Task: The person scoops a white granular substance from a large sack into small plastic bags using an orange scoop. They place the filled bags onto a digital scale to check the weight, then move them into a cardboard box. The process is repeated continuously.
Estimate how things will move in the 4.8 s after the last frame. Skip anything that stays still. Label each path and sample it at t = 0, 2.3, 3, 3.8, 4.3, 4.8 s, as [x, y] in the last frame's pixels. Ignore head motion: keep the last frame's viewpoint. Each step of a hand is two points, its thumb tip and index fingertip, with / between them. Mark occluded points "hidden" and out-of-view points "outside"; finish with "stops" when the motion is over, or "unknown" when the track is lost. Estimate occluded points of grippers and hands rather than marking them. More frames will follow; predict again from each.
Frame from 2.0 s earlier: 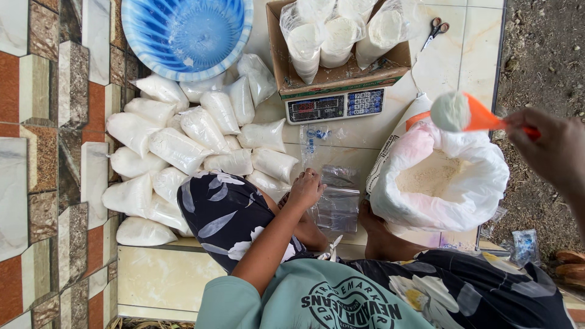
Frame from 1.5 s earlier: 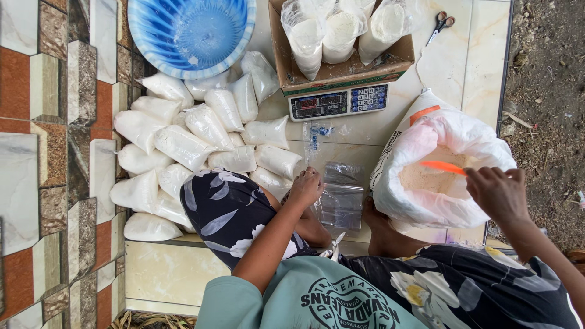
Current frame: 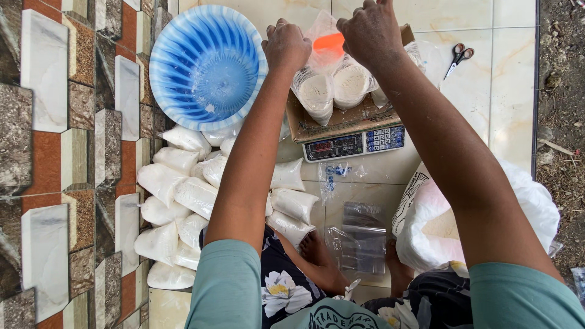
orange plastic scoop: [329, 44] hidden [500, 197] [433, 56] [327, 38] [324, 44]
left hand: [304, 41]/[299, 39] [280, 26]/[274, 40] [287, 30]/[273, 31] [313, 29]/[298, 42] [305, 37]/[302, 42] [305, 34]/[302, 36]

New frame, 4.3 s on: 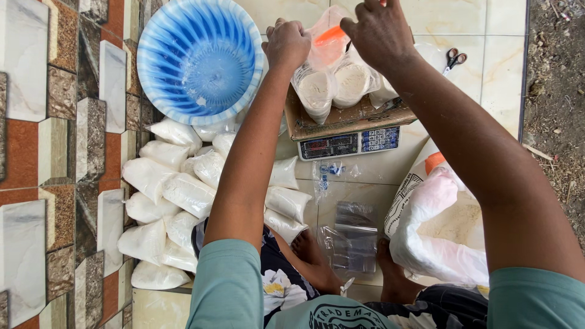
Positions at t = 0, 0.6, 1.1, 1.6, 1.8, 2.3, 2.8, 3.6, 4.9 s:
orange plastic scoop: [329, 37] [319, 46] [331, 31] [420, 74] [466, 96] [503, 235] [507, 228] [504, 156] [379, 47]
left hand: [306, 35]/[302, 40] [305, 31]/[302, 33] [303, 23]/[296, 29] [345, 158]/[343, 154] [358, 226]/[349, 220] [342, 239]/[336, 224] [342, 237]/[336, 223] [347, 235]/[339, 222] [352, 229]/[345, 217]
right hand: [358, 29]/[352, 23] [348, 37]/[349, 27] [363, 26]/[370, 21] unknown

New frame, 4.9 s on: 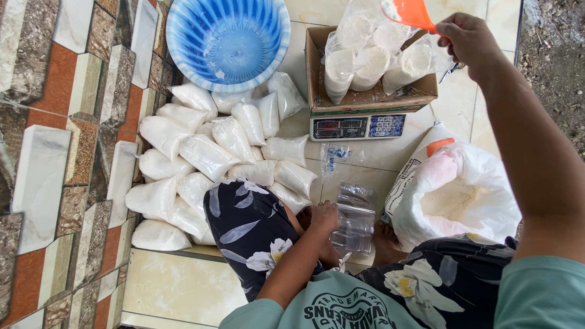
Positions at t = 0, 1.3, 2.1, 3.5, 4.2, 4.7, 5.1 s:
orange plastic scoop: [412, 13] [445, 201] [446, 218] [446, 218] [446, 218] [446, 218] [425, 210]
small clear plastic bag: [347, 228] [334, 231] [352, 223] [373, 214] [447, 196] [455, 170] [428, 182]
left hand: [340, 219]/[334, 207] [315, 218]/[310, 207] [332, 210]/[336, 204] [366, 182]/[363, 192] [412, 160]/[411, 158] [426, 176]/[409, 161] [425, 190]/[400, 176]
right hand: [442, 28]/[439, 34] [470, 214]/[469, 207] [466, 177]/[473, 171] [368, 195]/[374, 193] [449, 185]/[459, 180] [457, 203]/[462, 204] [449, 215]/[449, 214]

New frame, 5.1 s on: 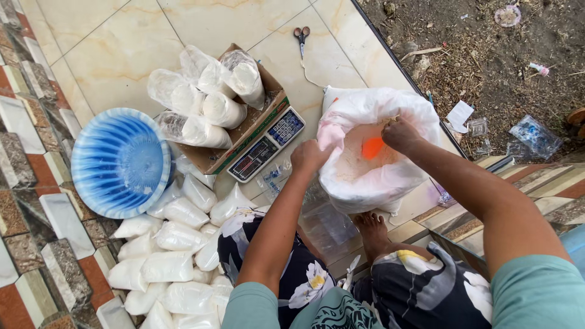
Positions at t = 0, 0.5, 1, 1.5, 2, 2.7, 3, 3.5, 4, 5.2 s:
orange plastic scoop: [373, 147] [364, 136] [355, 124] [361, 134] [351, 168] [390, 146] [395, 144] [371, 141] [365, 145] [362, 127]
small clear plastic bag: [315, 146] [311, 135] [307, 106] [331, 99] [343, 119] [338, 140] [344, 152] [348, 148] [354, 152] [347, 137]
left hand: [335, 145]/[316, 150] [322, 139]/[314, 141] [312, 135]/[313, 127] [316, 133]/[323, 111] [340, 146]/[336, 124] [338, 158]/[339, 139] [335, 163]/[335, 148] [347, 159]/[344, 140] [347, 157]/[344, 132] [343, 147]/[342, 119]
right hand: [392, 135]/[393, 133] [388, 118]/[379, 110] [374, 131]/[367, 126] [376, 139]/[373, 138] [358, 167]/[356, 165] [418, 137]/[412, 137] [424, 132]/[417, 134] [402, 136]/[395, 136] [393, 142]/[388, 140] [377, 130]/[376, 127]

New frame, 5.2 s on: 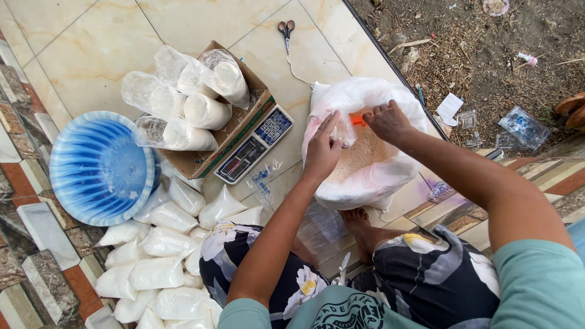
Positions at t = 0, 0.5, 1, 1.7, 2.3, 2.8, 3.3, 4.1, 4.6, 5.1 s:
orange plastic scoop: [358, 119] [359, 166] [370, 150] [359, 141] [380, 124] [369, 135] [364, 169] [379, 133] [373, 127] [367, 121]
small clear plastic bag: [343, 131] [340, 130] [337, 135] [350, 146] [349, 141] [348, 125] [349, 127] [352, 142] stops
left hand: [338, 142]/[337, 112] [333, 139]/[334, 105] [330, 146]/[333, 118] [344, 154]/[341, 128] [340, 153]/[340, 131] [340, 140]/[339, 116] [338, 140]/[339, 116] [344, 156]/[343, 129] [349, 158]/[350, 138] [341, 153]/[341, 130]
right hand: [374, 121]/[373, 118] [365, 169]/[361, 165] [391, 139]/[387, 138] [380, 136]/[380, 135] [391, 114]/[394, 113] [379, 137]/[373, 136] [370, 168]/[367, 167] [409, 120]/[403, 121] [355, 149]/[355, 142] [388, 121]/[388, 119]

